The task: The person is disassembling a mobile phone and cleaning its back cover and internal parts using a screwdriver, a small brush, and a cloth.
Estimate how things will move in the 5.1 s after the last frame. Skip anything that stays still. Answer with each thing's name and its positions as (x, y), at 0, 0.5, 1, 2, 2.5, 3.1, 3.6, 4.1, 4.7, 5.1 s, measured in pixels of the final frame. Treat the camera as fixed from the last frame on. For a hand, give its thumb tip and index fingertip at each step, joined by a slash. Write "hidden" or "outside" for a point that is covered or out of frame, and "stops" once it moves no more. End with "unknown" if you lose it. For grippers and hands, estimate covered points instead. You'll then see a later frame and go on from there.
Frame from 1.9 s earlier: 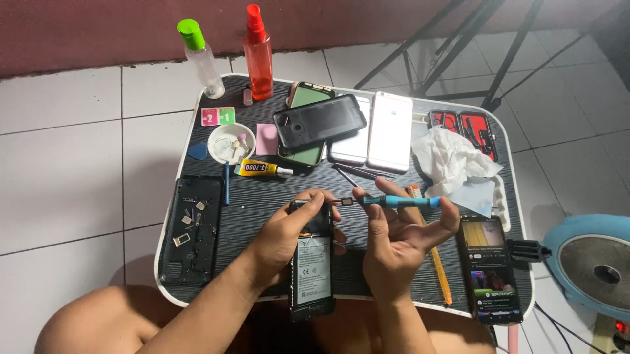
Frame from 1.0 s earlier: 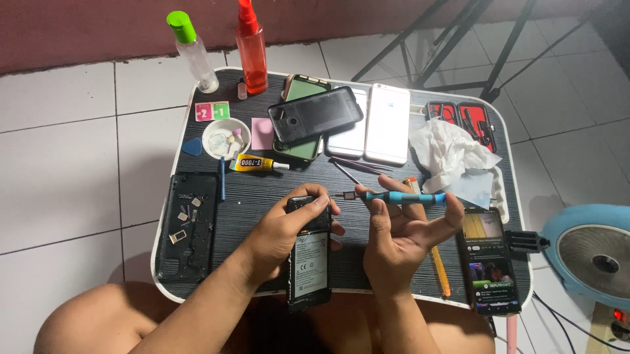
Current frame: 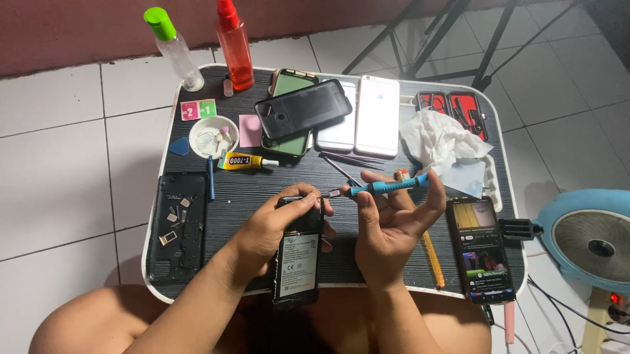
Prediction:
blue precision screwdriver: (380, 187) (383, 184) (382, 184) (390, 200) (391, 212) (365, 202) (404, 210) (407, 222) (403, 224) (397, 230)
left hand: (312, 195)/(325, 204) (318, 196)/(328, 211) (309, 188)/(330, 204) (285, 182)/(311, 172) (306, 217)/(315, 183) (309, 219)/(319, 180) (308, 226)/(324, 181) (313, 234)/(330, 186) (246, 191)/(310, 170) (236, 189)/(306, 165)
right hand: (362, 200)/(427, 175) (362, 198)/(431, 170) (364, 197)/(429, 169) (368, 206)/(437, 199) (367, 215)/(444, 220) (345, 209)/(404, 200) (388, 211)/(461, 222) (384, 222)/(468, 238) (382, 224)/(462, 245) (375, 231)/(466, 249)

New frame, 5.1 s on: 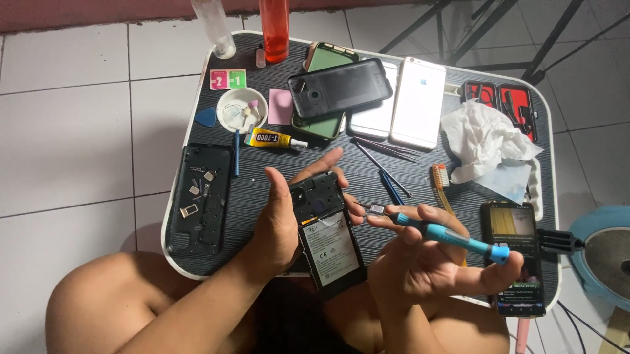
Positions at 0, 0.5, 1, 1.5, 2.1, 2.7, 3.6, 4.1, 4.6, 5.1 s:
blue precision screwdriver: (435, 232) (397, 246) (430, 242) (432, 244) (421, 236) (405, 236) (408, 220) (401, 219) (379, 204) (374, 197)
left hand: (268, 172)/(341, 152) (270, 176)/(340, 152) (257, 177)/(337, 151) (242, 194)/(342, 154) (233, 201)/(342, 157) (229, 195)/(343, 156) (246, 198)/(351, 166) (250, 195)/(351, 166) (278, 174)/(352, 164) (277, 175)/(351, 162)
right hand: (408, 229)/(515, 262) (372, 248)/(466, 275) (460, 263)/(419, 221) (407, 238)/(430, 226) (394, 237)/(484, 257) (384, 239)/(421, 223) (385, 216)/(471, 242) (381, 219)/(458, 243) (368, 205)/(401, 209) (388, 202)/(402, 189)

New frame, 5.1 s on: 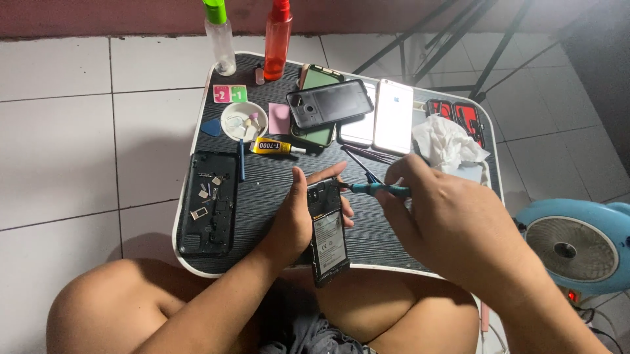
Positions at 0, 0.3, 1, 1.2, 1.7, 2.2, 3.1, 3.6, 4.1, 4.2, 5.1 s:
blue precision screwdriver: (376, 189) (375, 187) (369, 188) (368, 188) (363, 188) (362, 188) (376, 189) (360, 188) (382, 187) (383, 186) (367, 201)
left hand: (293, 172)/(348, 164) (293, 172)/(346, 165) (295, 172)/(348, 167) (295, 171)/(346, 165) (295, 172)/(346, 166) (296, 170)/(347, 167) (293, 170)/(346, 166) (294, 172)/(348, 166) (293, 171)/(347, 164) (292, 171)/(346, 164) (262, 159)/(325, 148)
right hand: (389, 192)/(397, 181) (383, 193)/(395, 184) (382, 179)/(418, 204) (382, 190)/(407, 200) (376, 186)/(411, 206) (374, 189)/(409, 202) (371, 189)/(398, 199) (369, 185)/(406, 209) (378, 200)/(397, 186) (382, 200)/(402, 189) (379, 223)/(380, 216)

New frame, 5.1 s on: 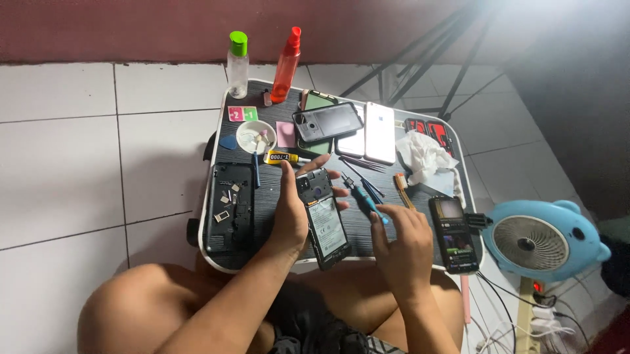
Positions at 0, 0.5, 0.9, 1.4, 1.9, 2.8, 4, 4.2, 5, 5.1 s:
opened black phone with exposed battery: (324, 218) (310, 216) (322, 208) (311, 214) (318, 225) (319, 230) (320, 228) (319, 228) (313, 216) (312, 217)
orange toothbrush: (407, 200) (407, 200) (407, 200) hidden hidden (351, 214) (347, 220) (347, 218) (351, 277) (357, 272)
left hand: (278, 163)/(327, 154) (274, 164)/(310, 152) (293, 169)/(318, 153) (264, 165)/(306, 163) (270, 172)/(313, 173) (292, 182)/(328, 177) (294, 178)/(331, 175) (295, 179)/(329, 176) (283, 174)/(312, 161) (281, 174)/(310, 161)
right hand: (375, 214)/(375, 208) (388, 231)/(391, 227) (395, 246)/(395, 241) (348, 144)/(337, 117) (362, 147)/(353, 118) (358, 235)/(354, 220) (352, 242)/(346, 222) (359, 235)/(351, 221) (357, 292)/(352, 276) (359, 299)/(359, 273)

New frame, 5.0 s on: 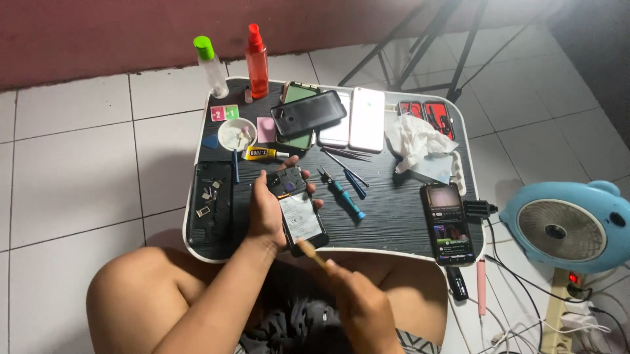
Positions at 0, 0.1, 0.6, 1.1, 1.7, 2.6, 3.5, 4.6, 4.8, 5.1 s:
opened black phone with exposed battery: (297, 210) (297, 211) (296, 211) (298, 223) (308, 239) (282, 251) (301, 217) (302, 230) stops
orange toothbrush: (330, 269) (339, 264) (349, 260) (352, 259) (347, 226) (395, 205) (391, 209) stops
crumpled white tissue cloth: (418, 141) (418, 141) (418, 141) (418, 141) (418, 141) (418, 141) (381, 202) (304, 186) stops
left hand: (265, 172)/(295, 157) (263, 172)/(292, 156) (264, 179)/(286, 158) (266, 177)/(299, 162) (280, 189)/(316, 182) (250, 203)/(293, 188) (277, 179)/(307, 163) (288, 184)/(320, 168) stops
right hand: (337, 284)/(331, 269) (342, 290)/(340, 265) (355, 282)/(348, 256) (362, 280)/(354, 255) (352, 253)/(345, 227) (397, 218)/(401, 204) (392, 213)/(391, 200) (300, 209)/(290, 190) (307, 206)/(294, 183) (304, 205)/(291, 188)

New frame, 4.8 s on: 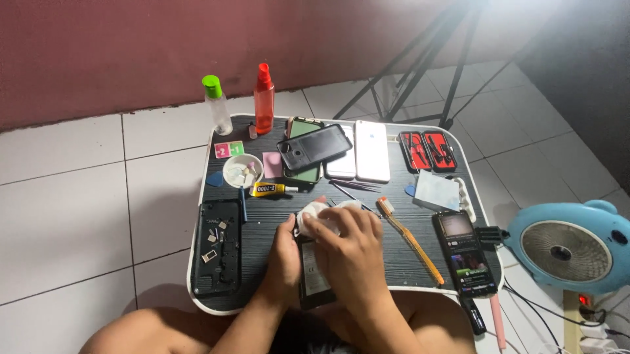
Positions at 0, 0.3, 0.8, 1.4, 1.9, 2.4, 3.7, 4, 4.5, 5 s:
crumpled white tissue cloth: (317, 214) (317, 215) (315, 211) (316, 213) (313, 215) (329, 236) (325, 231) (330, 220) (334, 206) (341, 217)
left hand: (294, 218)/(327, 203) (294, 217)/(326, 201) (292, 218)/(325, 204) (295, 216)/(328, 200) (292, 217)/(325, 198) (293, 215)/(323, 195) (308, 227)/(328, 203) (308, 228)/(328, 201) (321, 217)/(325, 216) (310, 226)/(333, 202)
right hand: (318, 240)/(306, 217) (315, 240)/(302, 222) (317, 239)/(303, 217) (319, 240)/(304, 217) (314, 239)/(303, 218) (332, 249)/(334, 230) (327, 249)/(320, 230) (336, 235)/(327, 220) (337, 215)/(328, 209) (353, 228)/(354, 213)

